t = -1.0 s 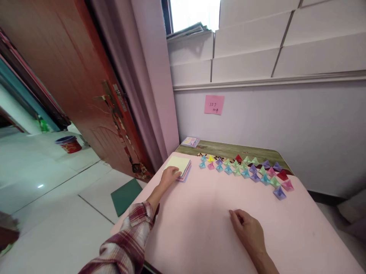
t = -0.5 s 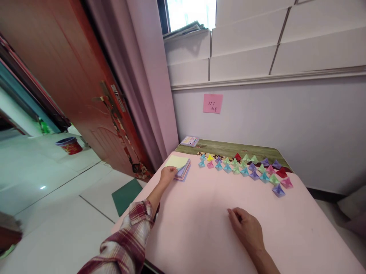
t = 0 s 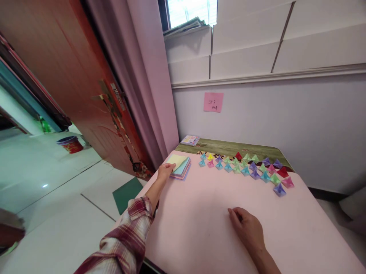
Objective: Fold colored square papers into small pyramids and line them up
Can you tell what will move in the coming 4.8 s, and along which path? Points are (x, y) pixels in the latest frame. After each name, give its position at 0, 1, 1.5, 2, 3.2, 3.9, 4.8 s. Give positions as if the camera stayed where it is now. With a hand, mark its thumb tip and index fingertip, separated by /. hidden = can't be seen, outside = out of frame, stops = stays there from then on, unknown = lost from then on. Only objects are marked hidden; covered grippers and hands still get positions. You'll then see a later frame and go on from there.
pale yellow origami paper: (176, 161) (223, 202) (221, 197) (219, 195) (219, 184) stops
left hand: (176, 163)/(174, 168) (211, 213)/(213, 210) (211, 203)/(216, 196) (219, 210)/(222, 210) (220, 183)/(220, 181) (221, 183)/(222, 181) (222, 183)/(225, 180)
right hand: (231, 210)/(232, 218) (240, 213)/(236, 205) (232, 204)/(235, 209) (226, 200)/(233, 193) (238, 189)/(239, 183) (236, 191)/(235, 183) (232, 195)/(228, 190)

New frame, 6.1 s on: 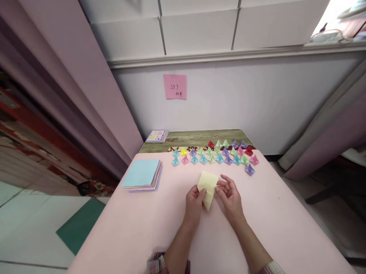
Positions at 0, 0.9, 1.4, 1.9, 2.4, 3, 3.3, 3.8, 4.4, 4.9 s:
pale yellow origami paper: (207, 189) (214, 195) (214, 196) (215, 191) (210, 194) stops
left hand: (208, 190)/(208, 185) (213, 195)/(210, 186) (209, 192)/(208, 192) (205, 190)/(202, 186) (209, 191)/(210, 189) (207, 189)/(208, 189) (207, 189)/(207, 189) (207, 189)/(208, 189) (206, 188)/(208, 189) (211, 193)/(210, 190)
right hand: (218, 188)/(221, 178) (218, 193)/(217, 186) (219, 190)/(219, 181) (217, 189)/(217, 191) (212, 192)/(210, 189) (210, 192)/(209, 190) (210, 193)/(209, 191) (211, 192)/(209, 189) (211, 195)/(209, 189) (214, 196)/(211, 184)

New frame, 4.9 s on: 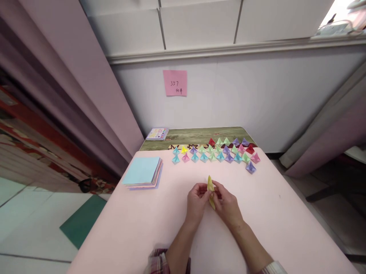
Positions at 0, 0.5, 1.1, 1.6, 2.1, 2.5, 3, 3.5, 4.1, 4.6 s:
pale yellow origami paper: (211, 191) (212, 187) (218, 189) (213, 194) (212, 194) (209, 193) (210, 192) (213, 195) (212, 189) (214, 190)
left hand: (211, 191)/(210, 188) (209, 194)/(213, 191) (211, 196)/(216, 189) (207, 194)/(208, 182) (210, 194)/(211, 188) (207, 190)/(208, 186) (208, 187)/(208, 187) (214, 193)/(211, 184) (204, 185)/(209, 184) (217, 198)/(214, 186)
right hand: (215, 194)/(212, 182) (212, 194)/(210, 186) (216, 191)/(215, 195) (217, 195)/(212, 188) (217, 194)/(214, 183) (220, 195)/(211, 188) (221, 194)/(212, 186) (217, 187)/(215, 189) (219, 191)/(216, 183) (221, 185)/(220, 188)

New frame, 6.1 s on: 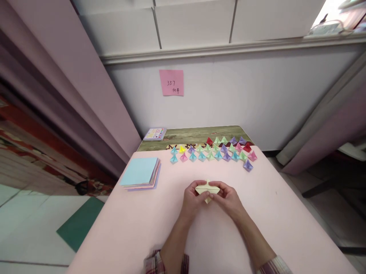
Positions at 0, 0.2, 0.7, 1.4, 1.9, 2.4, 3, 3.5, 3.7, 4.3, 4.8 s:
pale yellow origami paper: (208, 190) (209, 189) (209, 189) (213, 191) (216, 199) (212, 191) (213, 187) (212, 187) (210, 190) stops
left hand: (209, 192)/(206, 184) (210, 192)/(207, 184) (208, 189)/(206, 189) (214, 194)/(211, 197) (215, 203)/(208, 207) (210, 193)/(206, 198) (206, 189)/(204, 189) (204, 187)/(203, 184) stops
right hand: (210, 194)/(210, 185) (212, 191)/(211, 185) (213, 189)/(211, 190) (214, 188)/(214, 191) (214, 189)/(215, 192) (214, 188)/(215, 193) (218, 185)/(216, 188) (217, 185)/(215, 188) (214, 187)/(213, 192) (212, 188)/(210, 190) (212, 187)/(209, 189)

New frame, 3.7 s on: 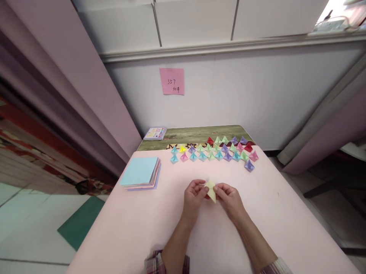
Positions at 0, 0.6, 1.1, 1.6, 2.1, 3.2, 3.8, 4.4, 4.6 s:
left hand: (207, 187)/(205, 184) (205, 186)/(206, 187) (204, 186)/(206, 186) (207, 188)/(208, 186) (212, 192)/(214, 188) (206, 193)/(205, 178) (208, 194)/(211, 182) (207, 188)/(203, 177) (208, 189)/(205, 180)

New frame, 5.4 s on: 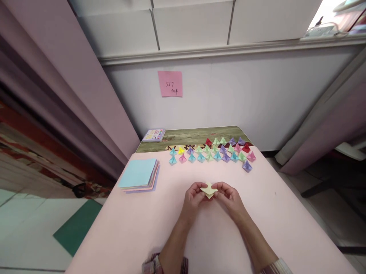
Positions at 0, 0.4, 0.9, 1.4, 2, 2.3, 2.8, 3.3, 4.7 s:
pale yellow origami paper: (209, 191) (208, 193) (209, 196) (207, 205) (206, 192) (208, 194) (209, 194) (209, 192) (210, 195)
left hand: (207, 193)/(207, 188) (206, 188)/(206, 193) (207, 189)/(206, 187) (208, 193)/(207, 194) (202, 188)/(198, 190) (204, 189)/(203, 193) (207, 190)/(204, 194) (210, 193)/(203, 183) (207, 189)/(206, 196)

